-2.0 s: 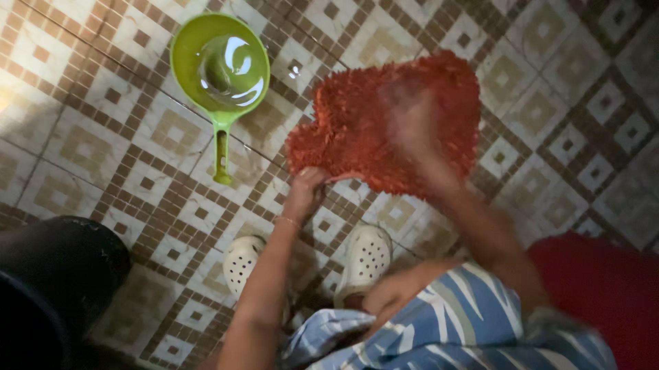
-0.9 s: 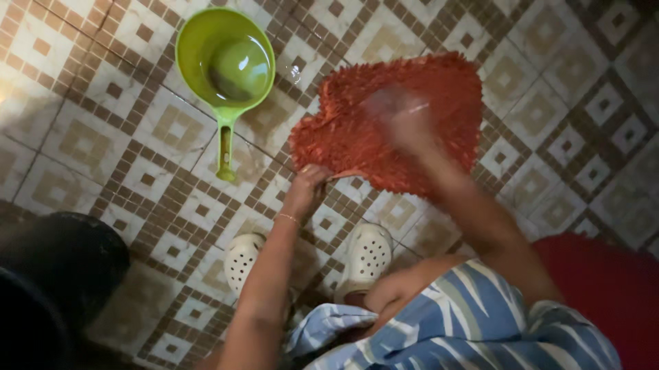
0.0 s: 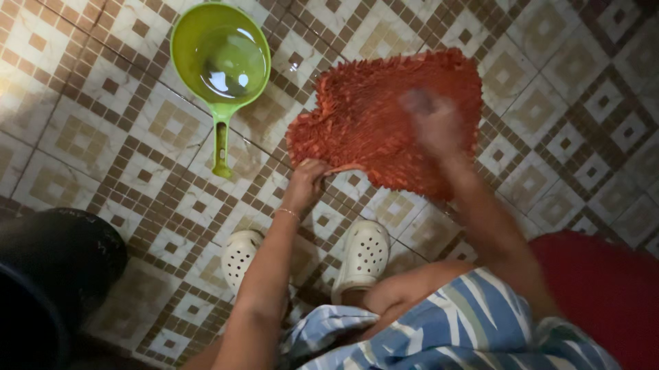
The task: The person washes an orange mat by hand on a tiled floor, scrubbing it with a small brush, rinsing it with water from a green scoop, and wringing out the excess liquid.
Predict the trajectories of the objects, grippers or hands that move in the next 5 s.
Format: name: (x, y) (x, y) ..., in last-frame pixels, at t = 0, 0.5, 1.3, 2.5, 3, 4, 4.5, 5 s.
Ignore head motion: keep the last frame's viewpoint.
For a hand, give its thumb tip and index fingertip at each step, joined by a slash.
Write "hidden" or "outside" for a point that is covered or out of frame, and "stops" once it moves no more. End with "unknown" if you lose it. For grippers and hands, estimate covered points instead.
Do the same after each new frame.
orange shaggy mat: (389, 121) (386, 116) (391, 110) (384, 129) (384, 129) (403, 126) (419, 124) (426, 133)
small scrub brush: (419, 103) (458, 82) (452, 107) (363, 101) (369, 117) (382, 126) (343, 124) (377, 125)
green plastic water scoop: (220, 60) (220, 60) (220, 60) (287, 70) (339, 90) (231, 51) stops
left hand: (325, 172)/(328, 170) (359, 159)/(367, 147) (281, 43)/(282, 57) (284, 99)/(273, 88) (321, 109)/(304, 96) (316, 145)/(317, 141) (338, 142)/(332, 133) (330, 155)/(329, 146)
right hand: (410, 104)/(420, 103) (451, 96)/(469, 77) (460, 102)/(454, 95) (362, 83)/(358, 73) (374, 88)/(362, 97) (367, 122)/(374, 113) (365, 113)/(373, 102) (406, 103)/(406, 104)

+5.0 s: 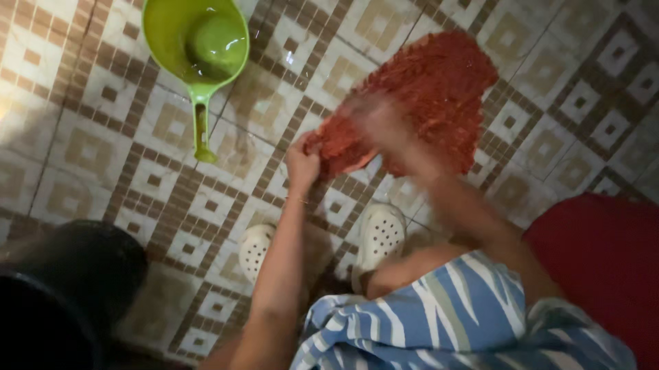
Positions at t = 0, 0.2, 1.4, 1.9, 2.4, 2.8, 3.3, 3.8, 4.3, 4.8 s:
orange shaggy mat: (412, 111) (409, 117) (402, 130) (394, 126) (396, 126) (398, 129) (395, 107) (410, 112) (406, 112) (403, 120)
small scrub brush: (364, 109) (442, 56) (420, 81) (475, 62) (487, 60) (484, 74) (454, 129) (354, 130) (410, 90) (483, 69)
left hand: (320, 146)/(318, 137) (316, 142)/(316, 137) (306, 151)/(310, 141) (301, 146)/(306, 137) (300, 145)/(303, 136) (296, 133)/(298, 123) (362, 80)/(364, 66) (326, 148)/(322, 144) (326, 151)/(322, 146) (328, 154)/(326, 149)
right hand: (389, 83)/(390, 85) (427, 67)/(425, 64) (408, 82)/(402, 64) (451, 54)/(445, 50) (462, 59)/(454, 59) (479, 68)/(475, 73) (459, 129)/(468, 121) (361, 122)/(359, 115) (405, 97)/(397, 93) (449, 80)/(439, 64)

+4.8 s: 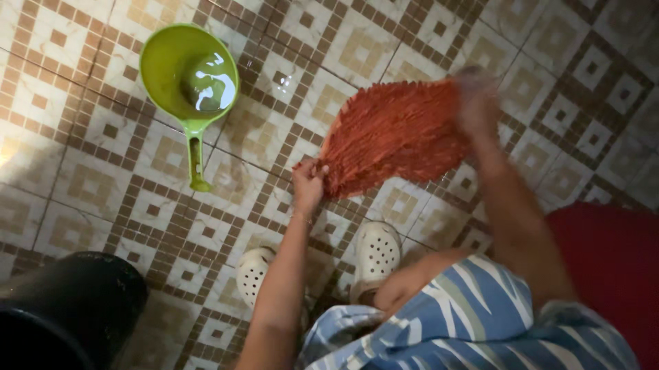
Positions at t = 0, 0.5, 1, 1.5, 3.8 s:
orange shaggy mat: (396, 132) (395, 131) (399, 129) (410, 125) (404, 107)
small scrub brush: (471, 80) (480, 77) (408, 76) (331, 142) (552, 99)
left hand: (325, 167)/(322, 161) (325, 167)/(320, 160) (328, 165)/(324, 161) (326, 164)/(323, 156) (326, 88)/(337, 83)
right hand: (439, 91)/(429, 77) (441, 92)/(437, 83) (399, 84)/(392, 70) (344, 135)/(334, 125) (552, 105)/(554, 102)

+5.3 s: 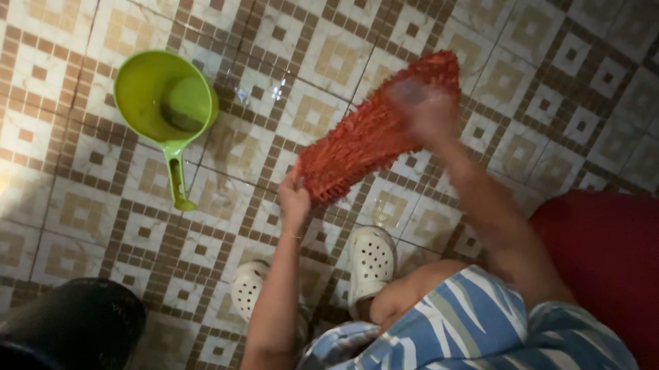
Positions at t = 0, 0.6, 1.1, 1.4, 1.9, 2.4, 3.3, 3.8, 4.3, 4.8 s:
orange shaggy mat: (381, 128) (379, 110) (443, 109) (430, 57) (373, 82) (368, 104) (365, 105) (353, 114) stops
small scrub brush: (409, 95) (465, 92) (597, 31) (520, 62) (440, 94) (447, 89) (440, 69) (428, 82) (389, 117) (389, 117)
green plastic water scoop: (166, 103) (166, 103) (166, 103) (166, 103) (166, 103) (166, 103) (166, 103) (166, 103) (209, 102) (332, 72)
left hand: (299, 174)/(300, 161) (364, 164)/(368, 151) (358, 136)/(361, 137) (325, 103)/(332, 106) (344, 164)/(323, 168) (335, 205)/(343, 197) (319, 213)/(324, 206) (252, 147)/(235, 124) (204, 118)/(196, 129) (321, 159)/(321, 156)
right hand: (396, 98)/(400, 95) (474, 85)/(467, 80) (607, 39)/(586, 21) outside (433, 104)/(452, 81) (445, 83)/(451, 64) (415, 79)/(408, 76) (417, 75)/(423, 55) (309, 92)/(307, 85) (341, 86)/(342, 69)

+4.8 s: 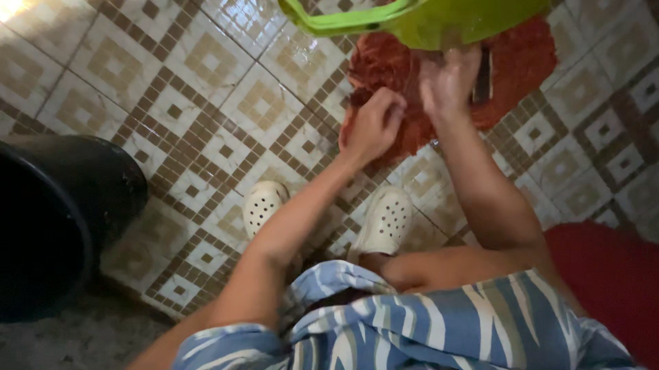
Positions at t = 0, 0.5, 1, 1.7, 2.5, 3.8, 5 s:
small scrub brush: (482, 76) (482, 76) (482, 76) (482, 76) (482, 76) (482, 76) (418, 106)
green plastic water scoop: (463, 15) (468, 30) (513, 67) (620, 334) outside (241, 35) (241, 35)
left hand: (398, 110)/(400, 107) (416, 59)/(421, 58) (454, 95)/(450, 68) (646, 287)/(654, 253) (585, 268)/(614, 236) (331, 122)/(322, 109) (342, 136)/(339, 126)
right hand: (450, 37)/(458, 19) (448, 15)/outside (526, 112)/(534, 88) (536, 314)/(544, 323) outside (346, 80)/(349, 59) (415, 103)/(422, 102)

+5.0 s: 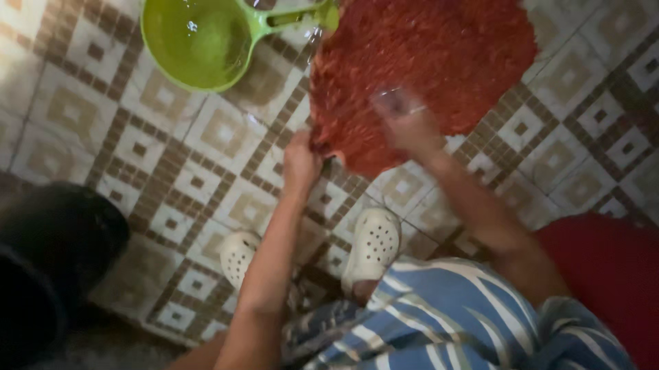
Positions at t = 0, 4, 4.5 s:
orange shaggy mat: (417, 70) (429, 80) (431, 86)
small scrub brush: (391, 104) (352, 110) (544, 84)
left hand: (321, 146)/(316, 136) (333, 105)/(324, 101) (365, 82)/(343, 51)
right hand: (388, 102)/(397, 99) (361, 100)/(363, 91) (523, 81)/(547, 77)

